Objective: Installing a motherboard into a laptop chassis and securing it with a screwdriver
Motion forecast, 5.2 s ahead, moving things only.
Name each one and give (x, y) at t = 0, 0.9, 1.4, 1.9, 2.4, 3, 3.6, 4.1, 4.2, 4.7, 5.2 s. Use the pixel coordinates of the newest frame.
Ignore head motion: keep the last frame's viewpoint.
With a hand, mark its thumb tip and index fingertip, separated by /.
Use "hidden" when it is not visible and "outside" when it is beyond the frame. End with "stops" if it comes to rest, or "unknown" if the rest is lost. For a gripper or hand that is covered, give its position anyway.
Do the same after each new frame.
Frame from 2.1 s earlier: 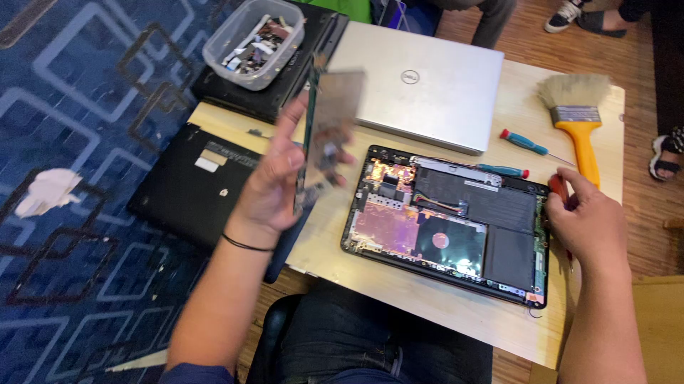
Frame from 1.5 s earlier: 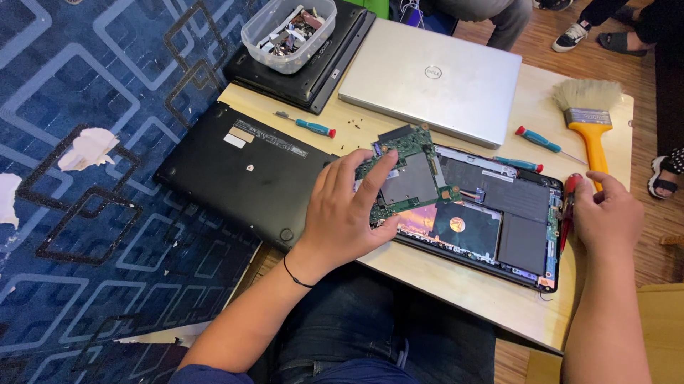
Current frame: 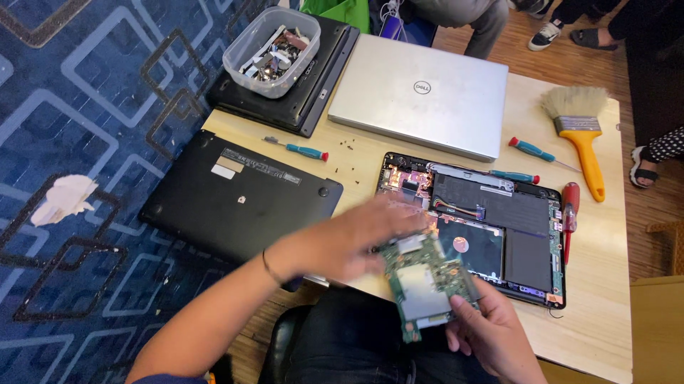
green laptop motherboard: (424, 282) (439, 216) (417, 221) (408, 217) (408, 218) (411, 217) (415, 214) (415, 215) (413, 215) stops
left hand: (384, 266)/(426, 223) (401, 176)/(403, 176) (392, 181)/(398, 183) (395, 187)/(391, 185) (391, 188)/(397, 187) (408, 188)/(410, 156) (410, 186)/(415, 157) (413, 182)/(428, 141) (415, 183)/(430, 140) stops
right hand: (452, 301)/(444, 288) (453, 251)/(462, 227) (435, 239)/(434, 223) (428, 224)/(419, 207) (428, 224)/(417, 213) (430, 223)/(418, 207) (433, 219)/(424, 203) (437, 222)/(424, 203) (433, 223)/(424, 200) (433, 221)/(424, 200) (429, 225)/(420, 204)

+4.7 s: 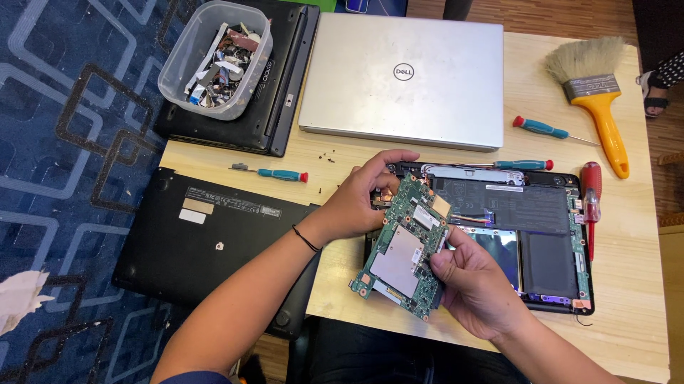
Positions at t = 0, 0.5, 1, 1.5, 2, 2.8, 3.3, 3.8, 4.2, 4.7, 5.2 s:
left hand: (409, 216)/(416, 159) (409, 216)/(418, 161) (410, 219)/(418, 162) (409, 212)/(416, 158) (404, 212)/(403, 144) (408, 208)/(415, 194) (409, 223)/(417, 203) (405, 203)/(408, 206) (405, 217)/(414, 204) (407, 215)/(411, 207) (377, 213)/(412, 145)
right hand: (432, 259)/(419, 225) (428, 263)/(415, 230) (420, 264)/(408, 227) (424, 260)/(411, 235) (424, 256)/(421, 239) (427, 252)/(429, 231) (426, 250)/(428, 228) (421, 252)/(423, 228) (422, 252)/(423, 229) (422, 255)/(423, 232) (429, 252)/(426, 234)

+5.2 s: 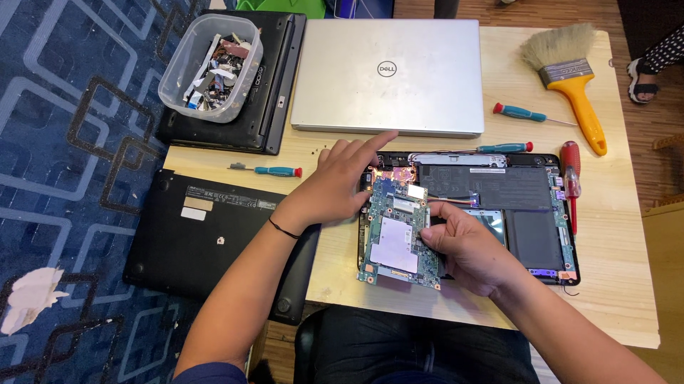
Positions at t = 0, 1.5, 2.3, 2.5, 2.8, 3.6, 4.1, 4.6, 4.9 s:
left hand: (365, 199)/(392, 132) (377, 196)/(369, 125) (401, 210)/(405, 185) (397, 205)/(401, 193) (400, 200)/(400, 190) (394, 223)/(391, 223) (390, 229)/(387, 232) (386, 219)/(386, 218) (388, 213)/(390, 204)
right hand: (416, 232)/(413, 216) (422, 228)/(415, 217) (414, 232)/(426, 207) (414, 233)/(425, 206) (416, 230)/(429, 204) (417, 229)/(419, 217) (411, 291)/(418, 251) (401, 291)/(411, 249) (404, 277)/(410, 239)

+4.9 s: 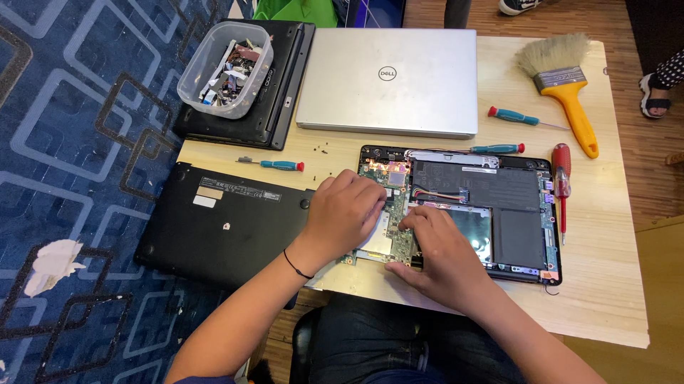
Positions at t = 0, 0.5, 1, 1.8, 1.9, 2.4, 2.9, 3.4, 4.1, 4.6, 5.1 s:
green laptop motherboard: (383, 220) (383, 209) stops
left hand: (380, 203)/(382, 195) (379, 190)/(386, 171) (358, 245)/(363, 218) (363, 248)/(361, 216) (361, 248)/(361, 218) (371, 213)/(370, 186) (384, 182)/(385, 174) (383, 184)/(382, 177) (371, 181)/(378, 184) (362, 186)/(373, 189) (372, 189)/(374, 183)
right hand: (394, 265)/(400, 228) (392, 254)/(403, 223) (399, 252)/(406, 223) (399, 247)/(405, 226) (398, 248)/(404, 227) (400, 249)/(408, 230) (404, 243)/(410, 230) (444, 227)/(443, 226) (400, 180)/(397, 173) (403, 185)/(394, 182) (400, 179)/(399, 176)

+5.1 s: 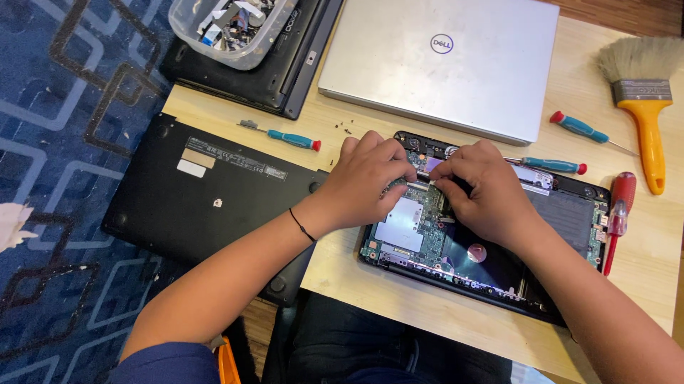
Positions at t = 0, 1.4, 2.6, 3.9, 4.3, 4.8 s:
green laptop motherboard: (407, 213) (405, 213) (407, 209) (407, 211) (405, 205) (404, 196)
left hand: (402, 189)/(406, 183) (407, 184)/(408, 183) (407, 183)/(413, 173) (408, 182)/(409, 173) (404, 180)/(406, 168) (380, 179)/(397, 162)
right hand: (436, 182)/(436, 178) (425, 190)/(424, 187) (434, 185)/(433, 183) (446, 178)/(428, 168) (434, 171)/(425, 168) (428, 167)/(409, 170)

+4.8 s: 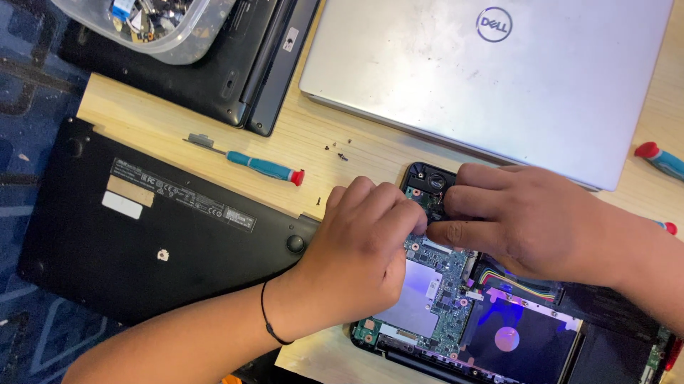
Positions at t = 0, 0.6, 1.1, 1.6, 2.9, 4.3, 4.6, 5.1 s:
green laptop motherboard: (419, 279) (420, 285) (422, 296) (425, 297) (424, 300) (429, 302) stops
left hand: (386, 247)/(412, 230) (383, 250)/(407, 240) (391, 238)/(412, 241) (404, 263)/(419, 255) (414, 263)/(428, 259) stops
right hand: (458, 239)/(428, 230) (447, 248)/(427, 233) (453, 250)/(438, 238) (449, 267)/(444, 238) (452, 258)/(440, 239) (457, 270)/(452, 243) (461, 275)/(461, 249) (465, 272)/(466, 260)

